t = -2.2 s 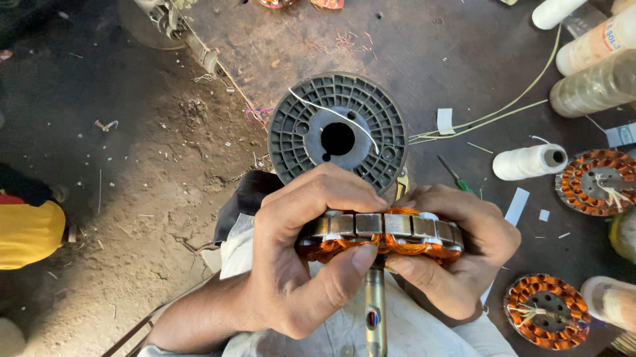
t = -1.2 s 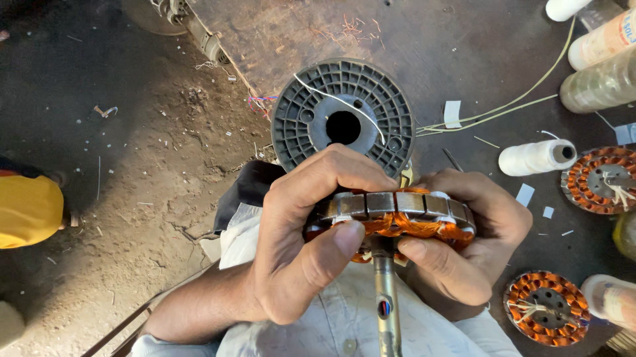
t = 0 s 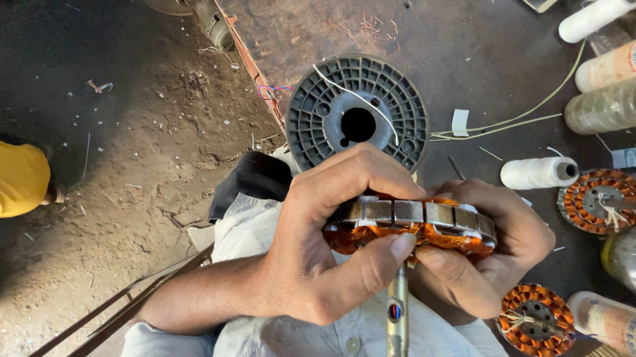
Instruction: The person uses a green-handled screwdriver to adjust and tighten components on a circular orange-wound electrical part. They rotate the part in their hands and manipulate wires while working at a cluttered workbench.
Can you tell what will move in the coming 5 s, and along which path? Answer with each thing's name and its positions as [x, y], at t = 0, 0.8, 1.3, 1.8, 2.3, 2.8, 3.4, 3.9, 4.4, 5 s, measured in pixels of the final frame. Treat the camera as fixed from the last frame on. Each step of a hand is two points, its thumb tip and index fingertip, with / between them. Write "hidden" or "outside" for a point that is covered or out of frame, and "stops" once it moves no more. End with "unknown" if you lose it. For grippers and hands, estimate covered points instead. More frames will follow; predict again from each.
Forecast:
copper-wound stator with metal shaft: [409, 226] [401, 237] [402, 229] [404, 224] [403, 222] [404, 226] [414, 220] [411, 218] [399, 216] [392, 249]
left hand: [400, 244]/[409, 208] [383, 237]/[394, 220] [369, 250]/[395, 207] [395, 238]/[393, 252] [368, 221]/[377, 229] [378, 219]/[367, 217] [372, 233]/[399, 229] [386, 270]/[422, 233] [348, 251]/[387, 247] [365, 274]/[368, 214]
right hand: [432, 251]/[452, 198] [414, 262]/[434, 212] [425, 254]/[440, 202] [420, 253]/[438, 199] [415, 258]/[439, 207] [403, 253]/[429, 214] [401, 242]/[432, 202] [406, 242]/[432, 200] [410, 249]/[433, 197] [415, 275]/[438, 227]

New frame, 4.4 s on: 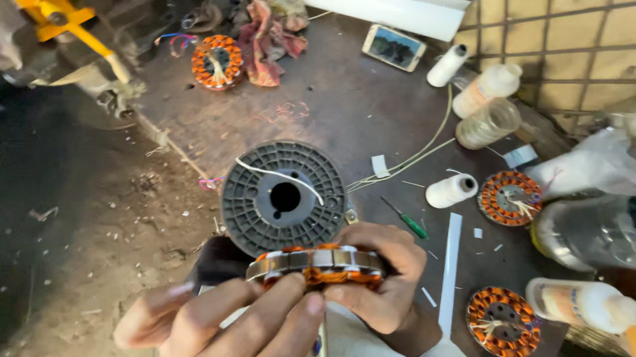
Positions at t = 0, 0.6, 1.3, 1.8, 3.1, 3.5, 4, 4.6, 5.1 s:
copper-wound stator with metal shaft: [316, 268] [319, 297] [314, 306] [314, 312] [323, 309] [321, 299] [324, 293] [324, 268] [323, 267]
left hand: [281, 309]/[307, 296] [299, 325]/[299, 271] [309, 332]/[296, 282] [319, 332]/[302, 288] [335, 327]/[310, 295] [332, 320]/[308, 273] [325, 314]/[314, 275] [315, 266]/[310, 245] [309, 257]/[309, 243]
right hand: [331, 293]/[342, 245] [338, 315]/[349, 269] [322, 316]/[331, 274] [330, 325]/[332, 277] [343, 322]/[347, 273] [346, 321]/[350, 268] [351, 317]/[352, 267] [339, 277]/[347, 245] [343, 272]/[346, 247]

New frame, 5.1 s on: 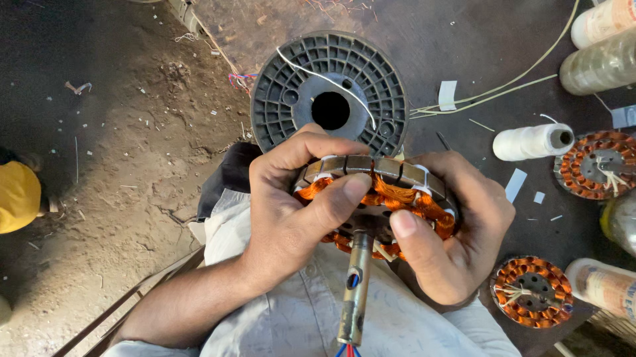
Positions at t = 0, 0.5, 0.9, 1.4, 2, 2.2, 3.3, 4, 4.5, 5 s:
copper-wound stator with metal shaft: [374, 200] [381, 201] [365, 192] [328, 187] [338, 195] [343, 222] [326, 151] [344, 155] [342, 150] [332, 132]
green-handled screwdriver: [446, 147] [446, 147] [446, 147] [466, 168] [601, 172] [606, 197] [498, 159] [418, 101] [413, 99] [432, 192]
left hand: [357, 185]/[359, 168] [360, 188]/[369, 173] [327, 180]/[338, 175] [280, 156]/[293, 158] [314, 174]/[318, 164] [325, 209]/[333, 195] [336, 164]/[329, 127] [359, 170]/[354, 145] [353, 160]/[350, 138] [326, 115]/[324, 99]
right hand: [402, 212]/[405, 180] [420, 211]/[413, 177] [398, 204]/[387, 163] [460, 177]/[478, 163] [618, 207]/[630, 198] outside [582, 182]/[552, 165] [487, 99]/[461, 92] [484, 96]/[456, 88] [468, 240]/[498, 208]

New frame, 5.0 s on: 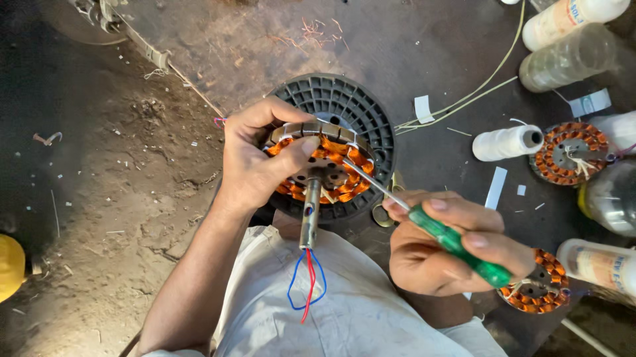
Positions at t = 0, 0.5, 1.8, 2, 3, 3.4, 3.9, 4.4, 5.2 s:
copper-wound stator with metal shaft: [319, 161] [329, 159] [332, 170] [330, 169] [340, 190] [340, 192] [342, 200] stops
green-handled screwdriver: [421, 219] [405, 194] [357, 218] [366, 250] [430, 213] [431, 218] [437, 225] stops
left hand: [311, 145]/[308, 129] [325, 147]/[319, 128] [333, 176]/[328, 150] [335, 177]/[330, 152] [326, 215]/[334, 182] [332, 217]/[334, 183] [335, 224]/[336, 188] [336, 224]/[335, 192] [340, 224]/[339, 194]
right hand: [458, 261]/[482, 228] [431, 238]/[454, 206] [335, 261]/[367, 250] [353, 284]/[385, 287] [487, 220]/[470, 198] [488, 227]/[470, 202] [508, 238]/[479, 207] [487, 239]/[474, 209] [493, 242]/[480, 203]

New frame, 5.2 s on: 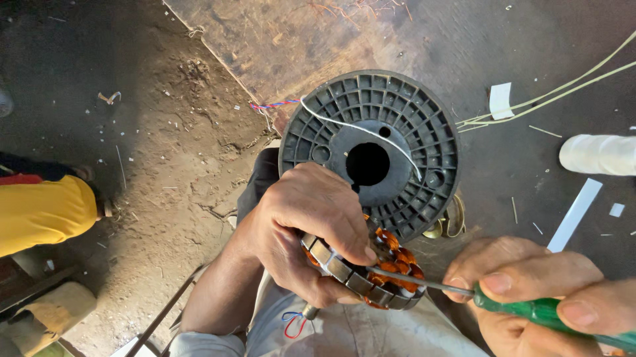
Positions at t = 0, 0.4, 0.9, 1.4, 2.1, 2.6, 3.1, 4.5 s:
copper-wound stator with metal shaft: [364, 265] [363, 268] [360, 270] [359, 267] [365, 265] [364, 264] [372, 270] [366, 188]
green-handled screwdriver: [495, 299] [506, 304] [505, 301] [506, 312] [514, 320] [502, 339] [536, 349] outside
left hand: [355, 294]/[356, 260] [358, 297]/[359, 263] [358, 299]/[359, 264] [357, 299]/[357, 267] [352, 303]/[356, 262] [354, 302]/[358, 264] [372, 308]/[370, 277] [387, 183]/[375, 145]
right hand: [569, 347]/[564, 295] [572, 356]/[579, 301] [562, 353]/[580, 296] [558, 350]/[556, 307] [561, 345]/[535, 301] [526, 326]/[500, 311] [524, 350]/[509, 331] unknown

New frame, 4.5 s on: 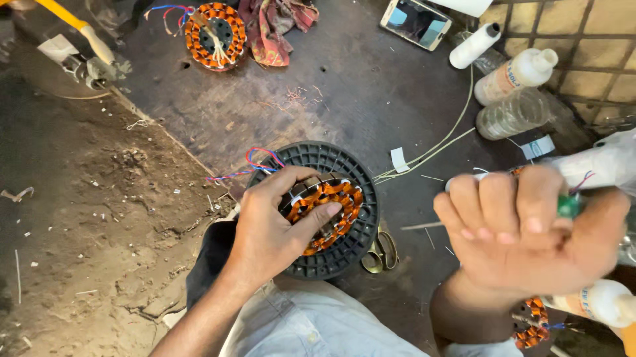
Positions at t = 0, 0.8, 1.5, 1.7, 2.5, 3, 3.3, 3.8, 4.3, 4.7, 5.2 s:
copper-wound stator with metal shaft: [320, 214] [321, 213] [322, 212] [326, 205] [330, 195] [330, 192] [328, 192] stops
green-handled screwdriver: [527, 211] [381, 127] [448, 154] [470, 208] [445, 224] [434, 230] [452, 237] [444, 260] [447, 266] [449, 281] [420, 267]
left hand: [334, 207]/[321, 184] [356, 202]/[325, 193] [343, 192]/[325, 190] [342, 193]/[324, 187] [348, 199]/[336, 182] [351, 200]/[334, 177] [350, 201]/[331, 176] [350, 195]/[330, 177] [351, 191]/[330, 173] [349, 196]/[331, 173] [346, 192]/[326, 175]
right hand: [614, 192]/[534, 230] [406, 70]/[403, 143] [437, 123]/[411, 148] [523, 193]/[481, 184] [457, 238]/[458, 206] [421, 234]/[422, 211] [457, 240]/[441, 222] [462, 277]/[447, 245] [466, 277]/[451, 248] [466, 274]/[448, 265] [437, 268]/[421, 258]

